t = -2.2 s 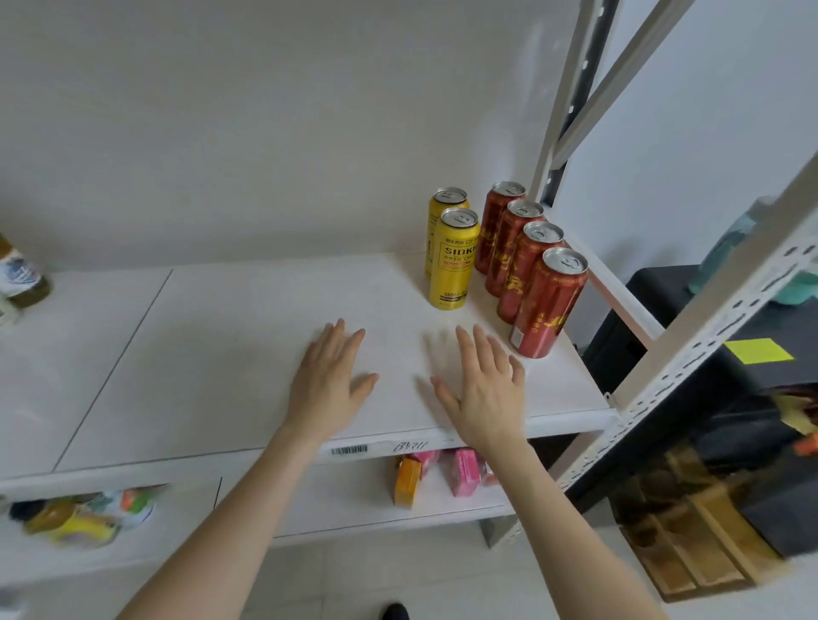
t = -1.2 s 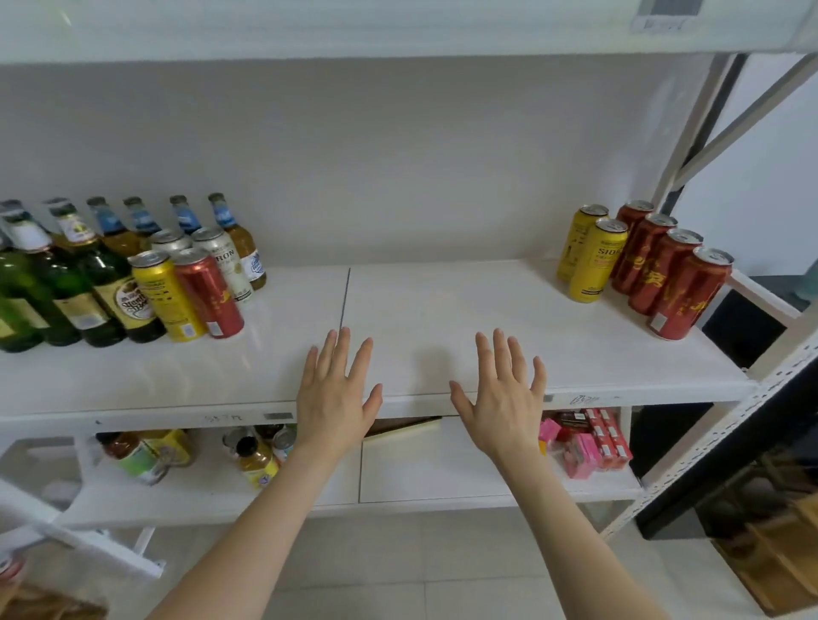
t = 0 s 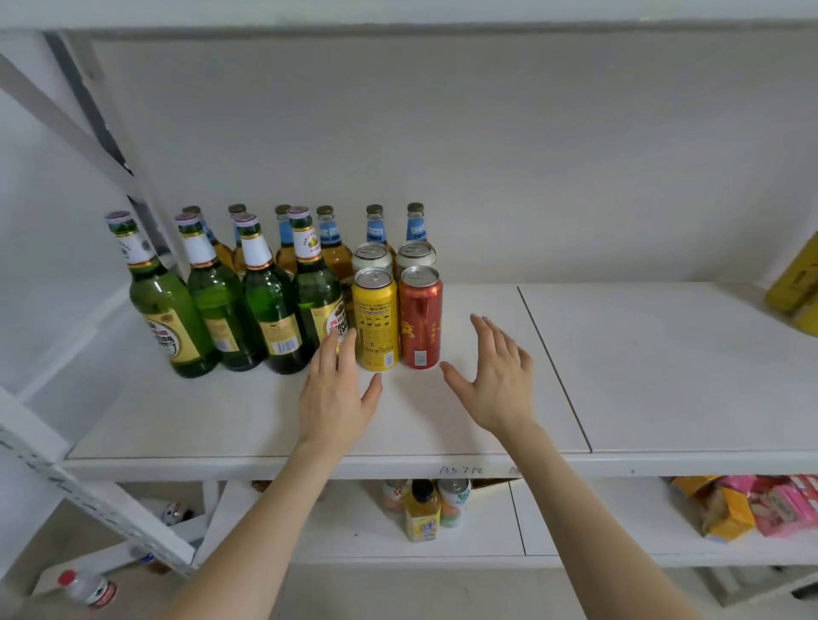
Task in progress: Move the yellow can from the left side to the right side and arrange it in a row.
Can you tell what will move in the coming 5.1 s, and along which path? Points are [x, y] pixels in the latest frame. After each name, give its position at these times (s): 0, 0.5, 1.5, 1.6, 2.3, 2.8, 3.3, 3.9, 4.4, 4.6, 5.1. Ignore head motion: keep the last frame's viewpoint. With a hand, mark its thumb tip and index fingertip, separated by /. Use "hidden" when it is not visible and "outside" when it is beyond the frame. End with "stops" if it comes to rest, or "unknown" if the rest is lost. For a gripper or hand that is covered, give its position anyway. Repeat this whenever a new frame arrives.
tall yellow can: [376, 320] [377, 317] [398, 354] [397, 362] [454, 406] [638, 416] outside outside outside outside outside
tall red can: [421, 317] [421, 317] [458, 346] [464, 354] [555, 416] [749, 427] outside outside outside outside outside
left hand: [377, 378]/[348, 336] [392, 354]/[359, 320] [416, 383]/[398, 349] [420, 391]/[398, 355] [480, 446]/[451, 393] [679, 461]/[618, 401] outside/[782, 379] outside outside outside outside
right hand: [444, 361]/[475, 319] [412, 320]/[427, 299] [451, 327]/[450, 321] [459, 332]/[456, 326] [545, 389]/[539, 370] [757, 403]/[717, 376] outside outside outside outside outside

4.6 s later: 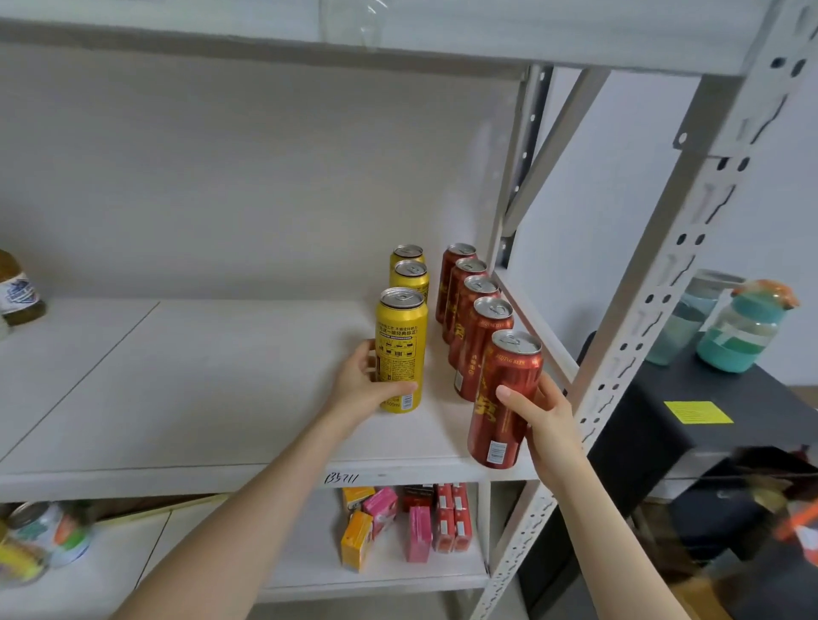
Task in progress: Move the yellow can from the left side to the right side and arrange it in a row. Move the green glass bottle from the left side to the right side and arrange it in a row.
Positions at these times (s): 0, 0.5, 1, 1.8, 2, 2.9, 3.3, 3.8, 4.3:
tall yellow can: [400, 350] [407, 344] [406, 331] stops
tall red can: [505, 399] [503, 389] [496, 382] [497, 382] [501, 375] stops
left hand: [420, 388]/[394, 350] [422, 381]/[399, 343] [419, 368]/[396, 332] [406, 364]/[387, 335] [385, 366]/[370, 337] [272, 478]/[263, 416] [147, 473]/[145, 410] outside outside
right hand: [495, 392]/[504, 363] [494, 392]/[503, 360] [487, 387]/[496, 355] [485, 380]/[509, 360] [493, 396]/[524, 369] [411, 485]/[446, 418] [262, 468]/[305, 397] [47, 467]/[98, 393] outside

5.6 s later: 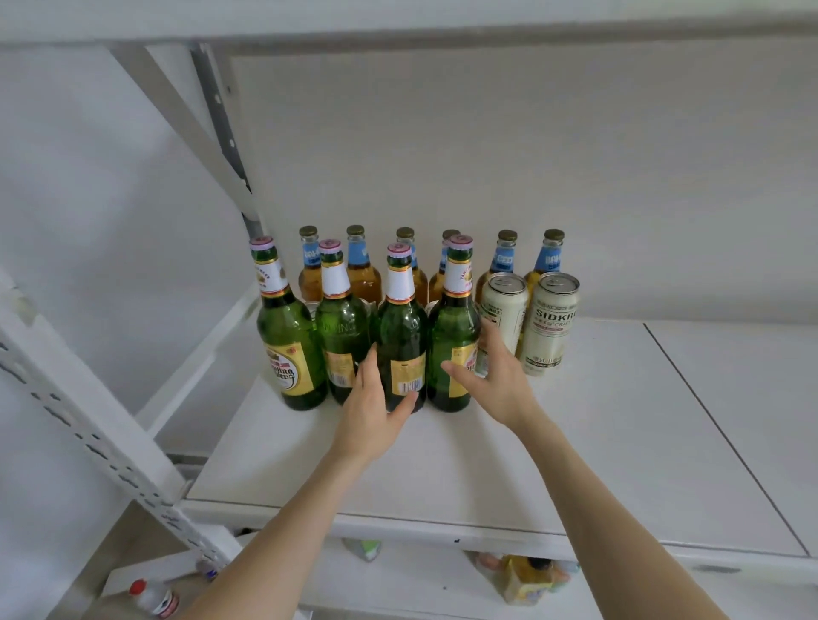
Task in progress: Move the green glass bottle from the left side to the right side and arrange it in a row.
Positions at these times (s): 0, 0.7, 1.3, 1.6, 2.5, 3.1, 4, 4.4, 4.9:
green glass beer bottle: [401, 343] [414, 357] [380, 405] [369, 472] [743, 573] outside outside outside outside
green glass beer bottle: [454, 336] [468, 344] [500, 406] [520, 460] outside outside outside outside outside
left hand: [416, 389]/[379, 340] [436, 402]/[412, 358] [406, 461]/[397, 416] [393, 533]/[390, 467] outside/[675, 529] outside outside outside outside
right hand: [442, 359]/[469, 317] [452, 361]/[467, 327] [497, 386]/[491, 374] [512, 437]/[511, 416] outside outside outside outside outside

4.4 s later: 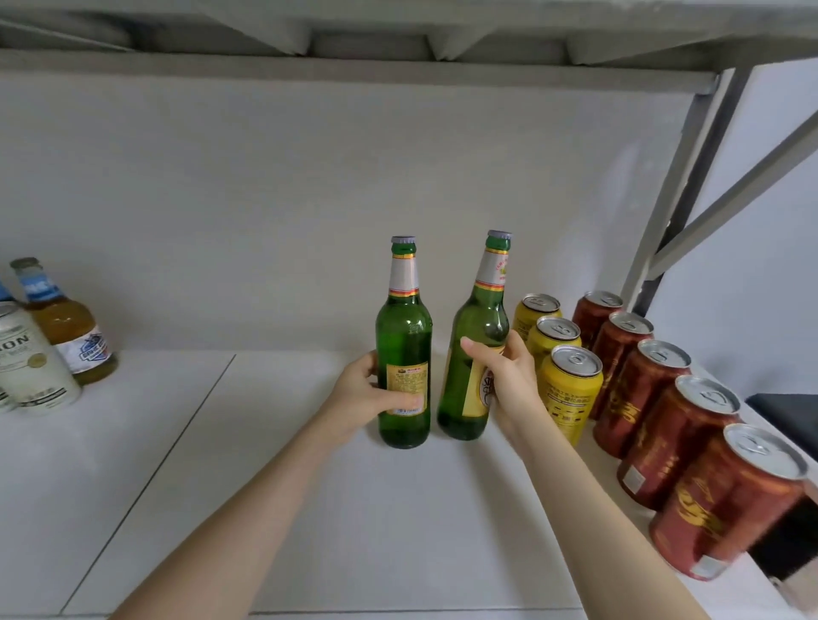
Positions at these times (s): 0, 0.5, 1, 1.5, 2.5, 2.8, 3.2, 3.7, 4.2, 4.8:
green glass beer bottle: [404, 358] [410, 348] [411, 347] [412, 351] [476, 374] [477, 364] [476, 357] [476, 355] [478, 364] [478, 364]
green glass beer bottle: [476, 349] [474, 334] [470, 328] [469, 328] [461, 316] stops
left hand: [419, 405]/[406, 364] [426, 394]/[410, 352] [425, 396]/[412, 354] [424, 419]/[407, 374] [471, 449]/[459, 402] [471, 437]/[454, 393] [470, 431]/[454, 389] [463, 432]/[452, 392] [392, 447]/[377, 405] [274, 579]/[266, 506]
right hand: [459, 341]/[474, 327] [457, 329]/[481, 316] [454, 331]/[473, 316] [460, 365]/[483, 350] [480, 381]/[490, 360] [481, 369]/[493, 349] [480, 363]/[492, 344] [481, 367]/[493, 346] [457, 447]/[484, 402] [408, 593]/[446, 498]

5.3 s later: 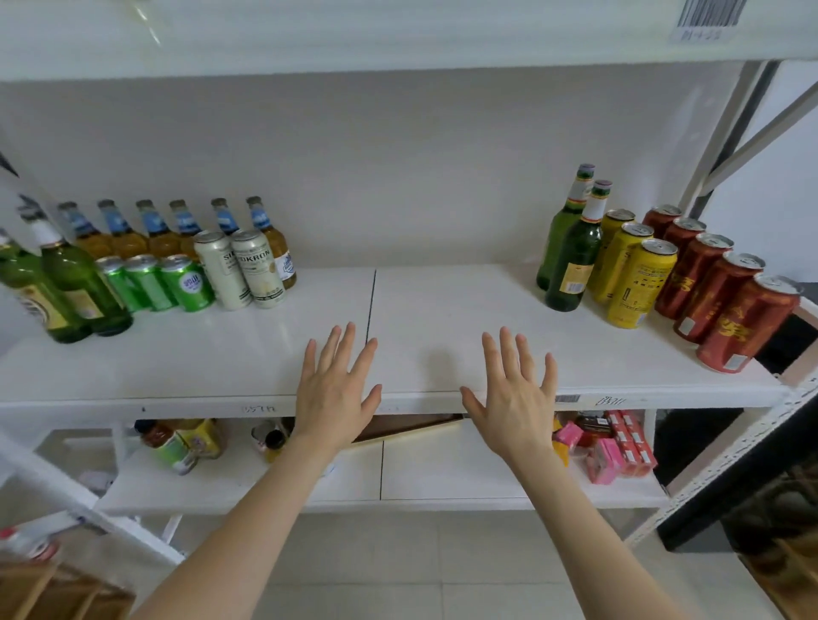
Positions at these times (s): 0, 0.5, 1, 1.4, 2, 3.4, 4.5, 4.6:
green glass beer bottle: [36, 291] [36, 291] [36, 291] [36, 291] [38, 284] [3, 310] [84, 344] [129, 339]
green glass beer bottle: [79, 279] [79, 279] [79, 279] [79, 279] [72, 276] [64, 303] [128, 330] [171, 324]
left hand: [374, 387]/[368, 343] [248, 385]/[241, 343] [107, 375]/[108, 334] [29, 355]/[20, 317] [58, 313]/[44, 284] [19, 334]/[47, 321] [103, 380]/[125, 351] [156, 376]/[155, 348]
right hand: [464, 385]/[493, 336] [329, 393]/[354, 343] [189, 371]/[218, 327] [104, 339]/[141, 304] [68, 288]/[107, 258] [80, 293]/[100, 290] [152, 318]/[187, 306] [199, 316]/[219, 303]

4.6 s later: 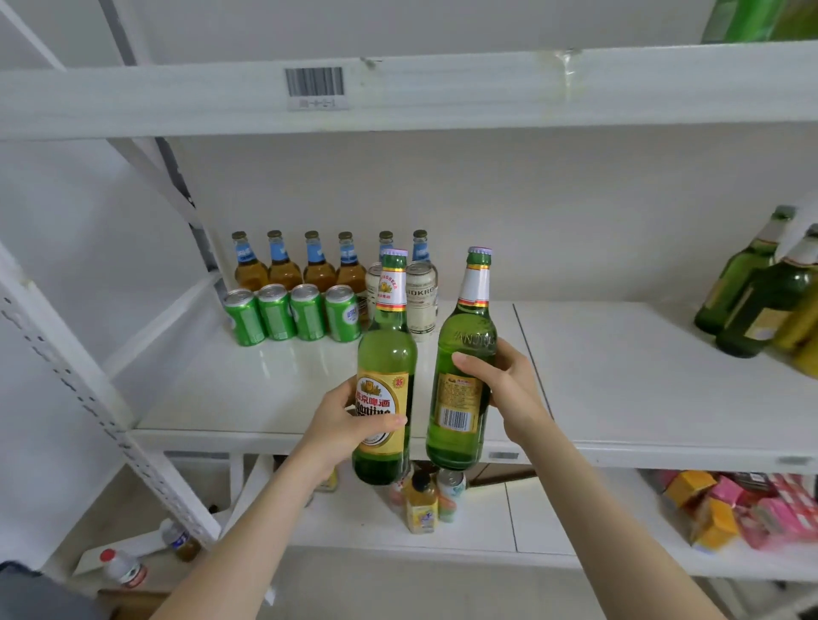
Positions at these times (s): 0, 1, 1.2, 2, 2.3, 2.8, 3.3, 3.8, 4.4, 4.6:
green glass beer bottle: [385, 381] outside outside [807, 334] [773, 335] [759, 328] [770, 331] outside outside outside
green glass beer bottle: [461, 371] outside outside outside outside outside outside stops
left hand: [406, 421]/[390, 388] outside/[789, 403] outside [814, 375]/[781, 341] [782, 376]/[752, 344] [767, 371]/[741, 339] [788, 389]/[734, 350] outside/[794, 389] outside/[788, 377] outside/[785, 374]
right hand: [452, 359]/[460, 344] outside outside outside [805, 328]/[811, 309] [793, 327]/[803, 304] outside outside outside outside

